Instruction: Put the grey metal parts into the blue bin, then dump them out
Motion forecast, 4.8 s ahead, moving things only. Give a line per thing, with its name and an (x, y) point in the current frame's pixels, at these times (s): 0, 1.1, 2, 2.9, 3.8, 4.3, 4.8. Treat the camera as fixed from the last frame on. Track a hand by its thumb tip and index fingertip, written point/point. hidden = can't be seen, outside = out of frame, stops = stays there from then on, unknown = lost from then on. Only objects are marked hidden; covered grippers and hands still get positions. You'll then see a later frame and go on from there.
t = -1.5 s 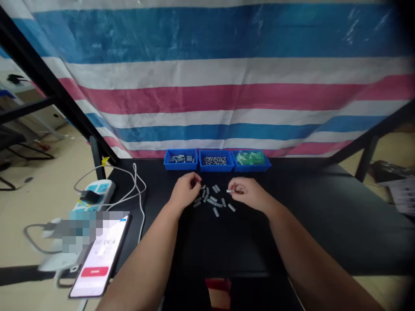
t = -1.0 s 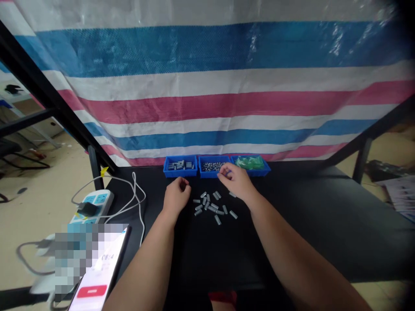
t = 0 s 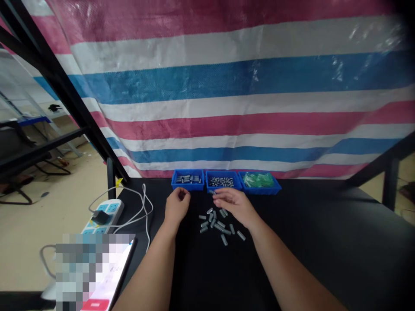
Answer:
left hand: (188, 195)/(188, 195) (193, 202)/(195, 201) (198, 206)/(201, 205) (199, 209)/(202, 205) (191, 204)/(192, 202) (196, 194)/(188, 181) (203, 225)/(204, 222)
right hand: (217, 202)/(216, 196) (228, 219)/(232, 220) (222, 216)/(219, 213) (212, 210)/(209, 199) (224, 209)/(220, 200) (223, 212)/(220, 207) (223, 231)/(221, 224)

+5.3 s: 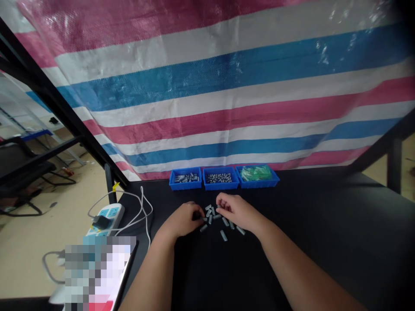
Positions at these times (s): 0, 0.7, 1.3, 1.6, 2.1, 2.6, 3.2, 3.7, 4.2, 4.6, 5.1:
grey metal part: (204, 219) (194, 206) hidden hidden hidden hidden hidden hidden hidden hidden hidden
grey metal part: (226, 222) (226, 222) (226, 222) (226, 222) (225, 219) (220, 205) hidden hidden hidden hidden hidden
left hand: (201, 221)/(205, 219) (192, 206)/(191, 207) (190, 195)/(188, 197) (193, 193)/(189, 184) (205, 236)/(203, 226) (194, 205)/(193, 205) (194, 209)/(191, 212) (188, 202)/(185, 206) (188, 190)/(182, 182) (189, 195)/(187, 195) (183, 198)/(181, 194)
right hand: (218, 210)/(219, 208) (205, 199)/(205, 183) (220, 205)/(220, 205) (221, 207)/(220, 206) (227, 223)/(224, 218) (223, 203)/(222, 203) (215, 216)/(213, 212) (222, 219)/(220, 218) (222, 218)/(221, 217) (214, 211)/(213, 209) (218, 209)/(211, 202)

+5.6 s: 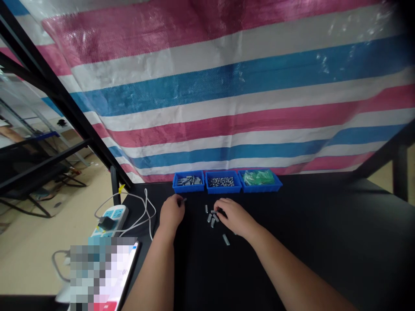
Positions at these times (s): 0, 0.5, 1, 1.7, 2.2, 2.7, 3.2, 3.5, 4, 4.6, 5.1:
grey metal part: hidden hidden hidden (223, 211) (215, 206) (210, 195) hidden hidden hidden hidden hidden
left hand: (182, 202)/(183, 200) (189, 194)/(188, 193) (196, 206)/(196, 205) (200, 210)/(202, 209) (197, 207)/(199, 206) (193, 204)/(194, 203) (199, 206)/(200, 204) (206, 212)/(208, 203) (198, 208)/(197, 207) (192, 202)/(193, 205) (195, 204)/(193, 205)
right hand: (220, 213)/(216, 214) (221, 207)/(222, 213) (220, 214)/(222, 215) (223, 213)/(222, 212) (216, 203)/(214, 204) (214, 202)/(212, 196) (219, 217)/(215, 210) (219, 212)/(218, 210) (216, 214)/(216, 218) (217, 222)/(210, 217) (211, 219)/(205, 216)

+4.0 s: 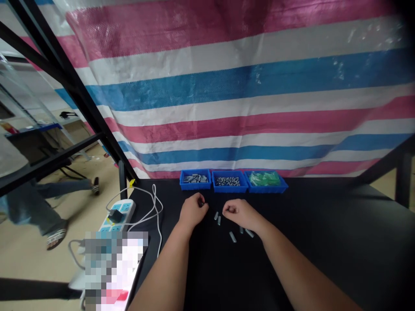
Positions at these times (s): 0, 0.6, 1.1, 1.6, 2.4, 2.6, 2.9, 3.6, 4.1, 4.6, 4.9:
grey metal part: (241, 230) (241, 230) (241, 230) (241, 230) (241, 230) (241, 230) (241, 230) (241, 230) (241, 230) (241, 226) (232, 213)
grey metal part: (216, 216) (216, 216) (215, 213) (218, 207) (218, 208) (219, 208) (216, 197) hidden hidden hidden hidden
grey metal part: (219, 220) (219, 220) hidden hidden hidden (222, 213) (221, 211) (218, 205) hidden hidden hidden
left hand: (205, 205)/(204, 204) (200, 199)/(200, 203) (202, 202)/(200, 203) (195, 184)/(192, 181) (195, 194)/(192, 189) (195, 195)/(193, 191) (195, 196)/(193, 192) (212, 201)/(212, 196) (204, 189)/(200, 194) (215, 200)/(215, 195) (222, 215)/(222, 206)
right hand: (223, 212)/(223, 215) (224, 219)/(217, 214) (219, 216)/(213, 214) (222, 211)/(217, 208) (222, 212)/(221, 212) (222, 210)/(224, 215) (216, 203)/(214, 197) (219, 208)/(219, 206) (232, 208)/(234, 207) (240, 230)/(240, 225) (229, 216)/(237, 215)

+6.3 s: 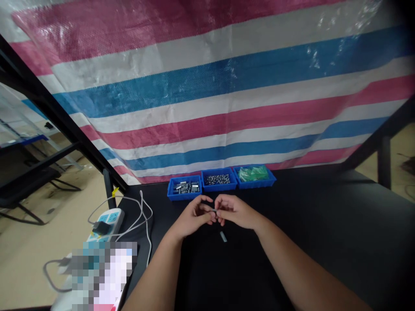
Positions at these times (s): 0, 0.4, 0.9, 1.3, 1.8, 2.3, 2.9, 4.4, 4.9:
blue bin of grey metal parts: (185, 187) (185, 187) (185, 187) (185, 187) (185, 187) (185, 187) (185, 187) (184, 192) (184, 203)
grey metal part: (223, 237) (223, 237) (219, 221) (216, 209) (203, 204) hidden hidden hidden hidden
left hand: (215, 214)/(213, 202) (215, 212)/(213, 212) (188, 189)/(187, 181) (207, 205)/(206, 199) (203, 200)/(202, 203) (182, 188)/(180, 180) (187, 193)/(187, 194) (176, 193)/(168, 196) (175, 205)/(169, 206)
right hand: (215, 213)/(217, 210) (212, 213)/(214, 210) (223, 238)/(222, 235) (214, 212)/(216, 210) (216, 210)/(215, 208) (218, 216)/(214, 218) (218, 210)/(218, 211) (222, 209)/(221, 210) (217, 209)/(219, 208)

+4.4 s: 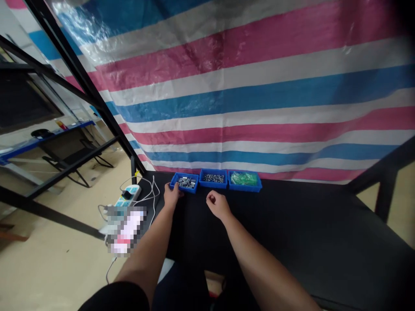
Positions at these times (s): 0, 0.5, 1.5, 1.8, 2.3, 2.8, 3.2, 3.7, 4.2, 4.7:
blue bin of grey metal parts: (185, 182) (182, 190) (193, 198) (194, 197) (196, 196) (195, 195) (194, 196) (195, 195) (196, 199) (198, 199)
left hand: (179, 182)/(173, 183) (176, 189)/(172, 190) (186, 199)/(180, 195) (187, 203)/(180, 196) (193, 206)/(184, 196) (194, 205)/(187, 194) (191, 204)/(183, 195) (189, 201)/(181, 187) (196, 211)/(186, 189) (198, 212)/(189, 193)
right hand: (209, 199)/(208, 200) (205, 198)/(208, 199) (198, 210)/(206, 189) (199, 208)/(206, 188) (200, 207)/(212, 187) (194, 208)/(208, 190) (195, 209)/(206, 189) (196, 209)/(204, 188) (197, 211)/(205, 189) (199, 212)/(205, 189)

